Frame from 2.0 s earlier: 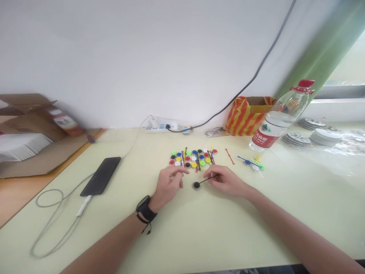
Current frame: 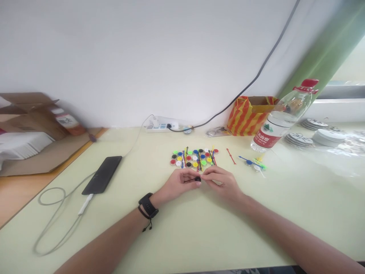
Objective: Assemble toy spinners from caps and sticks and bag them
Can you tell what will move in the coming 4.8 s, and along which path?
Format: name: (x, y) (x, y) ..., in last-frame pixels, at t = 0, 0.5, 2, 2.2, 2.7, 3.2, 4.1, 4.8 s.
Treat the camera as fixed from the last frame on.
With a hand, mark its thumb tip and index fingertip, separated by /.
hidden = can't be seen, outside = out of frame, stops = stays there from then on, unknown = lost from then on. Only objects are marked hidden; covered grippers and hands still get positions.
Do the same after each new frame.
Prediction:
right hand: (207, 179)/(200, 182) (207, 175)/(203, 174) (209, 173)/(215, 181) (205, 181)/(206, 176) (207, 179)/(206, 157) (210, 174)/(219, 191) (207, 178)/(206, 160) (205, 181)/(206, 178)

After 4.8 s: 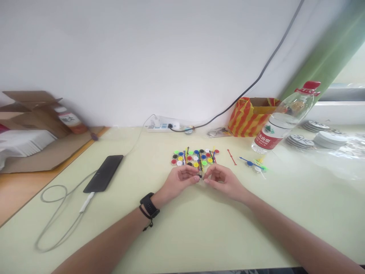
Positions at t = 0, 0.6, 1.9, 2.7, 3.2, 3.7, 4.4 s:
black plastic cap: (201, 177) (201, 177) (202, 177) (223, 171) (236, 172) hidden hidden
black plastic stick: (202, 177) (202, 177) (202, 179) (224, 174) (235, 169) (245, 158) hidden
left hand: (201, 179)/(199, 173) (201, 179)/(200, 173) (201, 180)/(199, 174) (202, 181)/(201, 180) (203, 182)/(201, 183) stops
right hand: (205, 181)/(207, 178) (205, 182)/(204, 177) (205, 180)/(205, 176) (224, 175)/(231, 178) (240, 171)/(244, 175) (246, 160)/(246, 159) (235, 161)/(232, 162)

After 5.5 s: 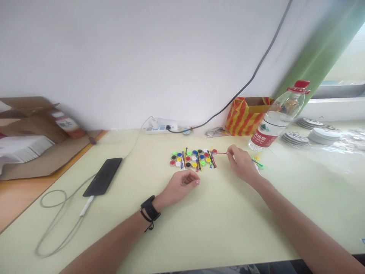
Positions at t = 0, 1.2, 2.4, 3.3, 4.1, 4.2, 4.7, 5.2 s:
red plastic stick: (225, 153) (222, 151) (226, 162) (207, 189) (197, 179) (196, 176) (192, 175) (198, 176)
red plastic cap: (215, 151) (215, 151) (220, 159) (199, 189) (195, 179) stops
left hand: (201, 183)/(199, 183) (200, 182)/(198, 183) (201, 183)/(199, 184) (203, 193)/(202, 190) (200, 183)/(198, 177) (199, 182)/(198, 176) (200, 182)/(199, 177) (199, 178)/(199, 176)
right hand: (229, 154)/(228, 156) (227, 158)/(221, 158) (221, 158)/(232, 169) (204, 189)/(221, 188) (199, 181)/(199, 178) (199, 178)/(199, 176) (198, 178)/(198, 177) (201, 178)/(200, 181)

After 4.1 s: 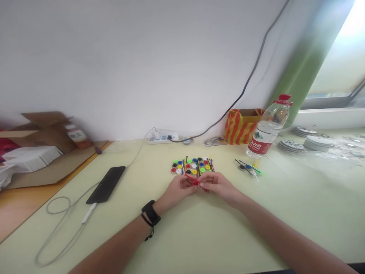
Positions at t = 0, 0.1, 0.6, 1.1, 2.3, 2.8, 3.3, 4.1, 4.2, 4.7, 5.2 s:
left hand: (201, 189)/(199, 183) (200, 188)/(199, 182) (201, 187)/(200, 182) (199, 183)/(200, 181) (198, 183)/(199, 177) (197, 180)/(197, 176) (196, 179)/(195, 176) (199, 184)/(198, 178) stops
right hand: (199, 185)/(199, 184) (200, 182)/(199, 181) (199, 183)/(199, 183) (201, 183)/(201, 186) (204, 177)/(202, 172) (205, 176)/(203, 180) (206, 174)/(206, 183) (200, 184)/(197, 173) (202, 182)/(199, 166) (208, 172)/(215, 188) (201, 183)/(198, 171)

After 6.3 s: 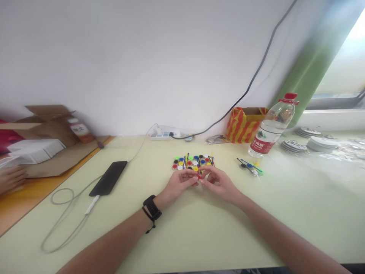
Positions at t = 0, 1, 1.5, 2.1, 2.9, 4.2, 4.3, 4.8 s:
red plastic stick: (201, 180) (201, 181) (201, 178) (202, 183) (237, 160) hidden hidden hidden
left hand: (200, 179)/(199, 176) (200, 179)/(199, 176) (200, 178)/(199, 176) (201, 181)/(201, 177) (198, 176)/(199, 176) (199, 178)/(199, 178) (200, 178)/(199, 179) (199, 171)/(197, 171)
right hand: (202, 182)/(198, 170) (204, 179)/(201, 165) (205, 174)/(211, 182) (201, 181)/(203, 186) (238, 163)/(240, 169) (241, 165)/(239, 159) (238, 164)/(238, 158) (210, 153)/(206, 150)

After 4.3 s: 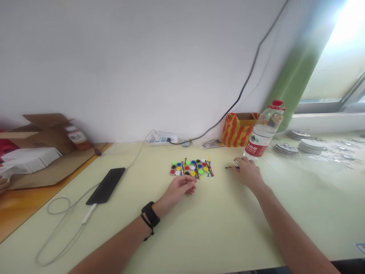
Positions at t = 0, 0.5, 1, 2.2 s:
clear plastic bag: (213, 144) (213, 144) (210, 143) (202, 139)
left hand: (197, 183)/(197, 183) (196, 175)/(194, 176) (178, 161)/(178, 160) (184, 151)/(185, 147)
right hand: (235, 168)/(234, 162) (207, 158)/(203, 154) (204, 155)/(201, 151) (215, 135)/(211, 134)

